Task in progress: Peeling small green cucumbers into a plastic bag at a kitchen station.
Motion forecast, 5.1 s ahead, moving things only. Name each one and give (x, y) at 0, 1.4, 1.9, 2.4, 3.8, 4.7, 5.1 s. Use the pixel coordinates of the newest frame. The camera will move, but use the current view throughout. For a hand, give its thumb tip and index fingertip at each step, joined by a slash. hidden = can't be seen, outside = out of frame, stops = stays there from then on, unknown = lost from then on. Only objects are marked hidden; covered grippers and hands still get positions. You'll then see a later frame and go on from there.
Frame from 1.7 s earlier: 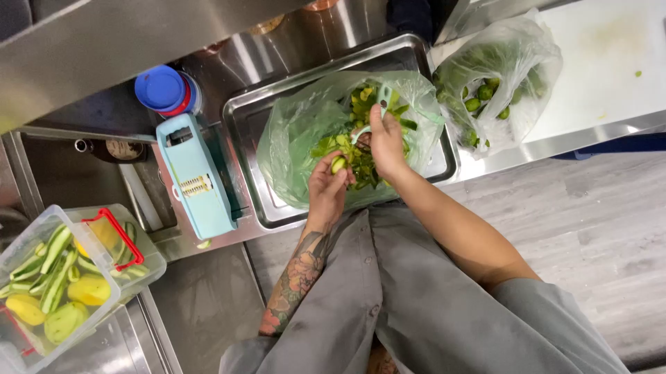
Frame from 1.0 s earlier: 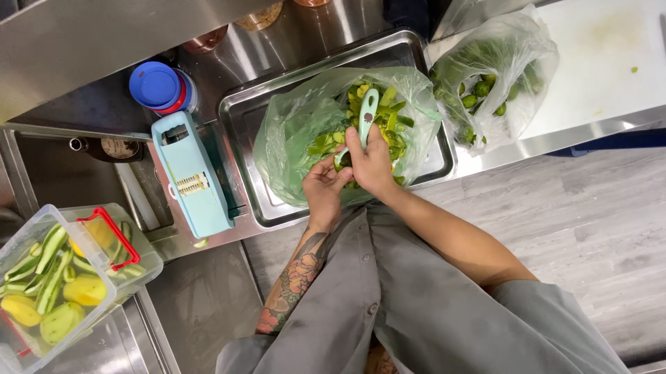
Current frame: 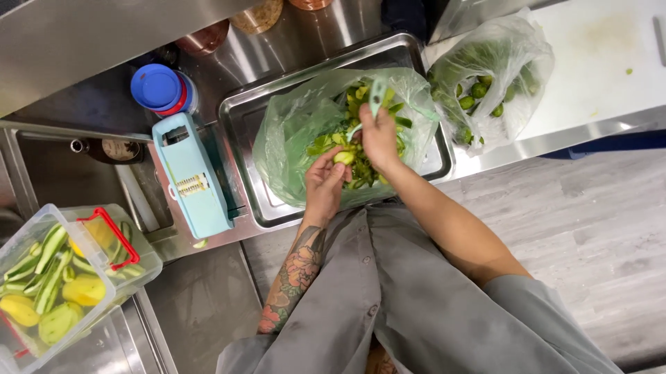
mint green vegetable peeler: (373, 106) (348, 120) (359, 137) (366, 154) (435, 136) (362, 139) (359, 132)
small green cucumber: (343, 158) (349, 163) (362, 185) (82, 293) hidden hidden hidden
small green cucumber: hidden hidden hidden hidden (408, 148) (337, 177) (343, 179)
left hand: (341, 165)/(341, 148) (340, 167)/(348, 156) (355, 188)/(359, 177) (79, 295)/(93, 292) (369, 187)/(357, 158) (348, 184)/(337, 171) (351, 185)/(341, 167)
right hand: (364, 106)/(363, 118) (346, 119)/(347, 134) (357, 125)/(357, 137) (352, 160)/(356, 157) (420, 138)/(417, 135) (364, 137)/(353, 149) (358, 131)/(355, 146)

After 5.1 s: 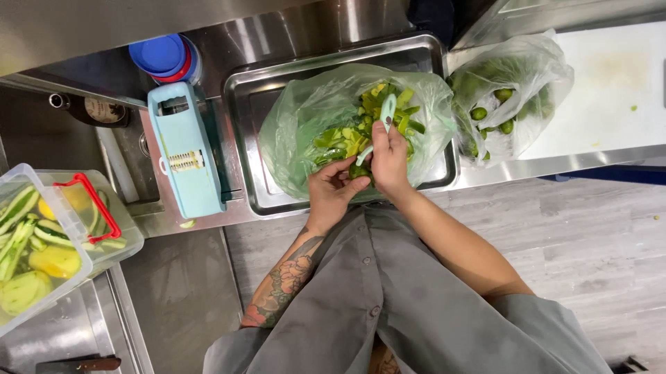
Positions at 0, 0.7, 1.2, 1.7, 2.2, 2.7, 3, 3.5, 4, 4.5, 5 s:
mint green vegetable peeler: (382, 125) (386, 124) (374, 120) (383, 121) (371, 115) (385, 117) (386, 116) (397, 112) (389, 110) (376, 109) (390, 106)
small green cucumber: (358, 171) (350, 157) (361, 167) (353, 156) (359, 161) (354, 151) (358, 154) (354, 146) (366, 156) (359, 154) (357, 156)
left hand: (365, 179)/(357, 158) (354, 166)/(348, 150) (360, 175)/(360, 159) (357, 165)/(354, 143) (359, 171)/(360, 151) (354, 158)/(353, 137) (364, 164)/(357, 143) (353, 157)/(351, 135) (366, 167)/(366, 146) (359, 160)/(359, 146) (360, 163)/(352, 143)
right hand: (381, 123)/(374, 138) (378, 120)/(372, 131) (375, 116)/(370, 132) (375, 120)/(368, 131) (372, 108)/(367, 126) (376, 117)/(370, 127) (382, 112)/(373, 127) (407, 96)/(394, 109) (388, 107)/(380, 125) (380, 103)/(374, 121) (387, 109)/(379, 116)

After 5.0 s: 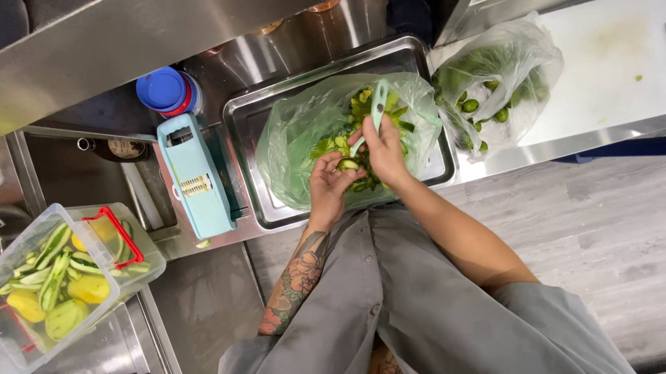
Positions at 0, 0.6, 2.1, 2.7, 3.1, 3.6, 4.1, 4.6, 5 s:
mint green vegetable peeler: (374, 114) (351, 143) (411, 152) (461, 101) (440, 130) (409, 173) (367, 132) (362, 133) (363, 121)
small green cucumber: (349, 165) (356, 173) (62, 300) hidden hidden hidden hidden hidden hidden
small green cucumber: hidden hidden hidden hidden hidden (384, 170) (343, 177) (341, 174) (351, 173)
left hand: (352, 171)/(343, 154) (359, 180)/(355, 166) (52, 291)/(44, 292) (318, 188)/(312, 174) (354, 191)/(351, 177) (395, 183)/(388, 154) (351, 186)/(339, 161) (350, 183)/(337, 165) (355, 185)/(349, 163)
right hand: (370, 118)/(365, 125) (351, 130)/(349, 139) (397, 147)/(399, 150) (457, 115)/(455, 109) (466, 84)/(478, 74) (397, 169)/(402, 170) (356, 141)/(356, 143) (356, 140)/(346, 148) (362, 120)/(356, 138)

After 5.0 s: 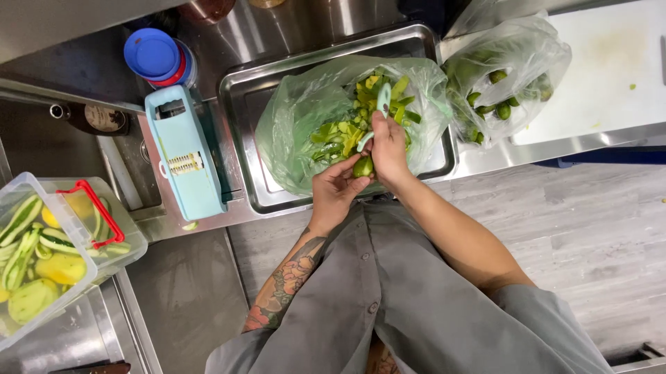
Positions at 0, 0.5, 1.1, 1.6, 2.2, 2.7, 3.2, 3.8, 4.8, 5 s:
mint green vegetable peeler: (379, 112) (380, 113) (389, 100) (381, 112) (386, 112) (367, 113) (377, 112) (388, 109) (383, 109) (379, 108)
small green cucumber: (363, 166) (348, 152) (351, 151) (358, 157) (354, 148) (362, 158) (352, 149) stops
left hand: (366, 179)/(361, 155) (352, 162)/(345, 145) (350, 163)/(347, 139) (362, 165)/(358, 144) (354, 158)/(352, 138) (360, 169)/(364, 148) (354, 157)/(352, 142) (353, 159)/(349, 143) (342, 152)/(348, 140) (354, 157)/(351, 144)
right hand: (378, 111)/(370, 129) (375, 114)/(366, 127) (388, 91)/(379, 105) (379, 113)/(371, 126) (385, 110)/(374, 122) (372, 107)/(369, 122) (371, 112)/(364, 124) (380, 108)/(374, 121) (382, 111)/(370, 123) (377, 112)/(368, 122)

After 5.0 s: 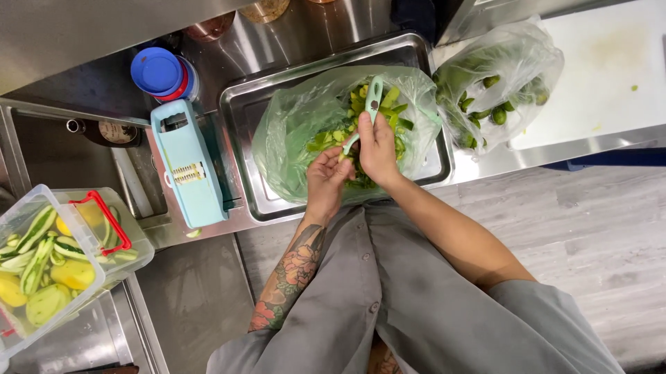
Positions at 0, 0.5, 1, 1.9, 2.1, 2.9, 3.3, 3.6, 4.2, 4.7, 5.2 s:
mint green vegetable peeler: (368, 112) (361, 108) (351, 127) (544, 133) (483, 118) (429, 150) (399, 143) (382, 144) (377, 132) (394, 118) (375, 132)
small green cucumber: hidden hidden hidden hidden hidden (407, 159) (353, 175) (355, 178) (362, 178) (352, 170) (351, 174)
left hand: (348, 160)/(345, 148) (348, 163)/(345, 150) (353, 164)/(349, 150) (58, 259)/(57, 265) (126, 229)/(106, 228) (382, 178)/(378, 155) (358, 183)/(354, 158) (363, 185)/(360, 164) (366, 187)/(359, 172) (353, 180)/(351, 159) (356, 180)/(351, 168)
right hand: (366, 115)/(359, 126) (362, 105)/(356, 121) (349, 118)/(349, 126) (541, 120)/(535, 125) (479, 119)/(479, 119) (409, 166)/(412, 148) (395, 147)/(393, 141) (375, 149)/(373, 146) (374, 131)/(371, 142) (391, 113)/(387, 125) (364, 134)/(365, 143)

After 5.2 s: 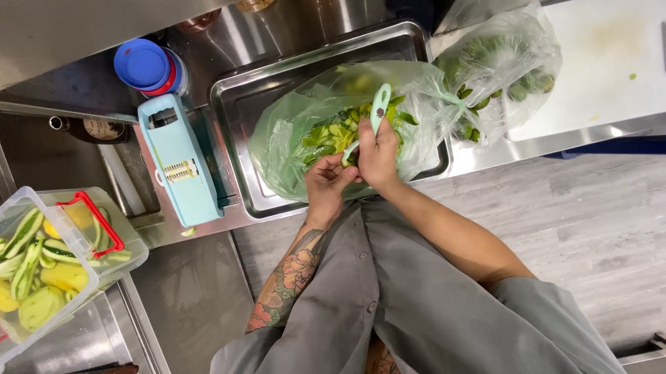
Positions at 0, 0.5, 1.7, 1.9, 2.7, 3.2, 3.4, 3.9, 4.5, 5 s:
mint green vegetable peeler: (375, 118) (386, 108) (388, 107) (374, 117) (379, 99) (370, 112) (366, 109) (356, 114) (371, 108) (352, 118)
small green cucumber: (349, 162) (345, 155) (347, 152) (344, 152) (339, 149) (346, 154) (350, 154) (348, 152) (341, 154) (347, 157)
left hand: (354, 169)/(349, 156) (346, 165)/(344, 144) (340, 158)/(344, 143) (340, 159)/(340, 142) (339, 159)/(336, 136) (351, 163)/(346, 144) (351, 164)/(349, 144) (345, 159)/(347, 145) (337, 159)/(337, 145) (347, 163)/(346, 150)
right hand: (363, 121)/(364, 130) (379, 107)/(375, 118) (387, 103)/(378, 113) (370, 116)/(362, 129) (375, 95)/(368, 109) (364, 111)/(360, 124) (364, 104)/(359, 120) (359, 105)/(354, 121) (366, 114)/(360, 122) (351, 114)/(349, 123)

